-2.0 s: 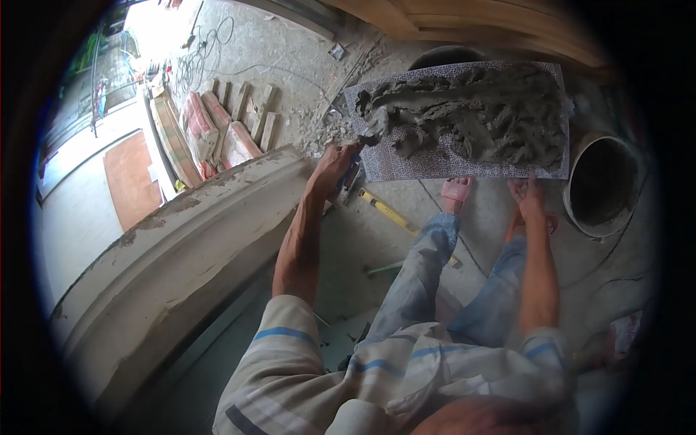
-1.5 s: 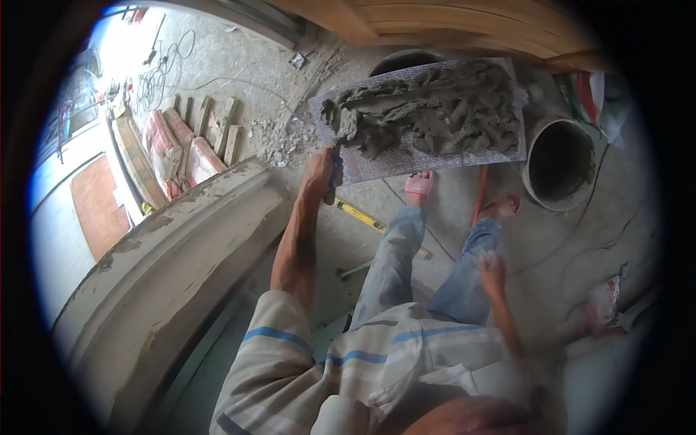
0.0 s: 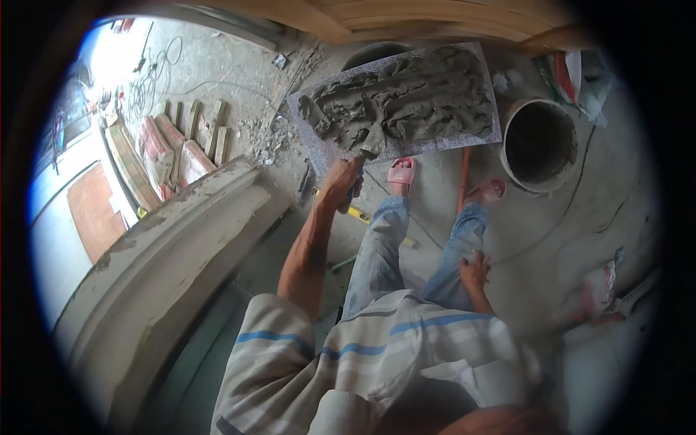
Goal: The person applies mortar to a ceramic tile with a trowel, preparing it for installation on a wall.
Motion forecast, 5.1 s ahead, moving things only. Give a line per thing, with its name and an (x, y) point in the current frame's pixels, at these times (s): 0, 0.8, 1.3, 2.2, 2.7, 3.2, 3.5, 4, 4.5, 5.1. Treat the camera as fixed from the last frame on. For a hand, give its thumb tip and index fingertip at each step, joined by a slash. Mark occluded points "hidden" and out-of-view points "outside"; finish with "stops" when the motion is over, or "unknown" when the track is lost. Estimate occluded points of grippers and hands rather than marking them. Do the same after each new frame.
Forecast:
blue-handled trowel: (364, 156) (466, 126) (408, 151) (382, 134) (348, 161) (339, 175) (379, 142) (493, 160) (519, 126) (542, 160)
left hand: (361, 155)/(361, 169) (459, 135)/(452, 134) (404, 156)/(395, 174) (376, 143)/(373, 150) (348, 171)/(339, 177) (335, 180)/(330, 196) (378, 144)/(368, 166) (486, 162)/(490, 181) (518, 143)/(513, 138) (546, 159)/(542, 164)
right hand: (463, 260)/(476, 252) (473, 266)/(482, 258) (471, 267)/(480, 258) (465, 266)/(477, 257) (464, 266)/(476, 256) (463, 262)/(474, 253) (466, 267)/(477, 258) (479, 266)/(488, 259) (516, 258)/(522, 248) (511, 259)/(516, 250)

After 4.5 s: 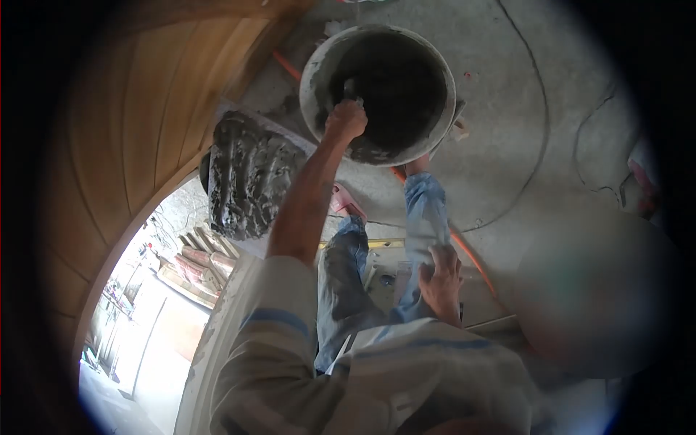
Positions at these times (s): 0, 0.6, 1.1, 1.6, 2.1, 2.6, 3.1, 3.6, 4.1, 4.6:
blue-handled trowel: (350, 94) (404, 106) (340, 153) (242, 252) (228, 278) (245, 268) (243, 260) (245, 282) (247, 268) (247, 284)
left hand: (364, 114)/(357, 112) (406, 99)/(411, 108) (337, 199)/(334, 193) (254, 266)/(249, 267) (226, 289)/(237, 294) (244, 278)/(254, 282) (247, 275)/(251, 276) (248, 293)/(250, 294) (248, 280)/(250, 281) (251, 294)/(252, 294)
right hand: (423, 268)/(433, 248) (425, 267)/(433, 249) (421, 271)/(425, 257) (395, 279)/(400, 264) (376, 281)/(381, 264) (345, 251)/(347, 231) (311, 181)/(313, 174) (305, 185)/(304, 188) (302, 189)/(300, 189) (300, 204)/(301, 203)

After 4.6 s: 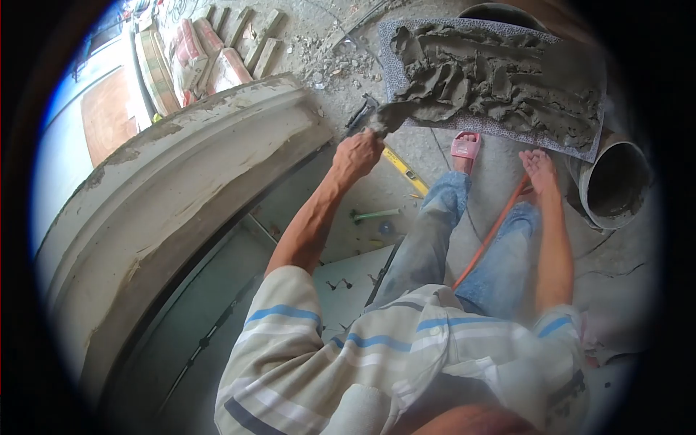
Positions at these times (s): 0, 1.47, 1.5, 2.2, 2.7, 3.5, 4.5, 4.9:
rectangular ceramic tile with mortar: (500, 82) (500, 82) (500, 82) (500, 82) (500, 82) (490, 87) (387, 344) (436, 349)
blue-handled trowel: (383, 124) (389, 87) (392, 89) (617, 211) (626, 197) hidden hidden hidden
left hand: (380, 142)/(370, 140) (393, 102)/(383, 106) (395, 103)/(384, 104) (618, 235)/(612, 226) (422, 170)/(419, 165) (373, 70)/(379, 70) outside outside
right hand: (541, 153)/(534, 150) (540, 252)/(543, 247) (541, 252)/(543, 247) (570, 253)/(571, 248) (583, 188)/(583, 187) (612, 86)/(602, 88) (269, 31)/(335, 38) (151, 274)/(179, 239)

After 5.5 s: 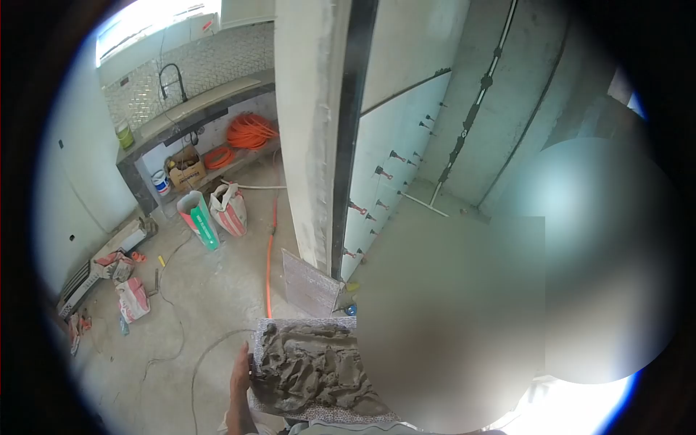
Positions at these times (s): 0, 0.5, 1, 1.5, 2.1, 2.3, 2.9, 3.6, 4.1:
rectangular ceramic tile with mortar: (348, 372) (289, 342) (322, 349) (304, 344) (288, 337) (272, 330) (320, 297) (367, 364) (353, 430)
left hand: (246, 345)/(262, 355) (226, 278)/(235, 296) (229, 263)/(240, 281) (208, 258)/(226, 272) (134, 320)/(133, 289) (108, 308)/(99, 277) (113, 289)/(101, 266) (314, 293)/(325, 279) (393, 302)/(400, 305)
right hand: (477, 353)/(464, 345) (439, 401)/(429, 382) (431, 411)/(424, 390) (417, 412)/(411, 390) (520, 420)/(526, 387) (531, 401)/(538, 361) (529, 345)/(532, 299) outside/(477, 429) outside

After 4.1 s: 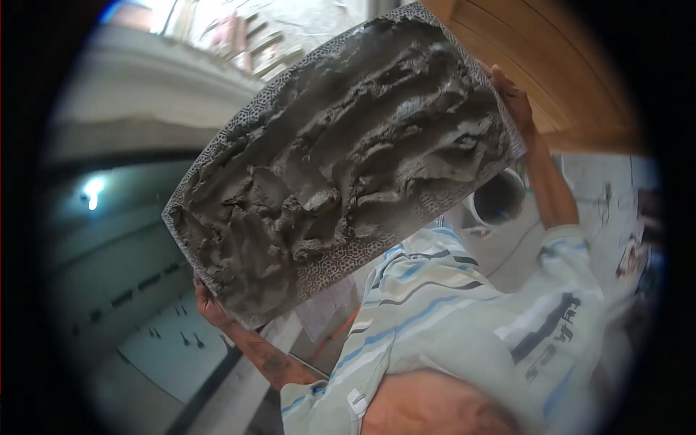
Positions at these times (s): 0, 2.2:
rectangular ceramic tile with mortar: (343, 163) (314, 267)
left hand: (201, 281)/(202, 266) (412, 337)/(415, 332)
right hand: (500, 68)/(468, 65) (310, 409)/(328, 409)

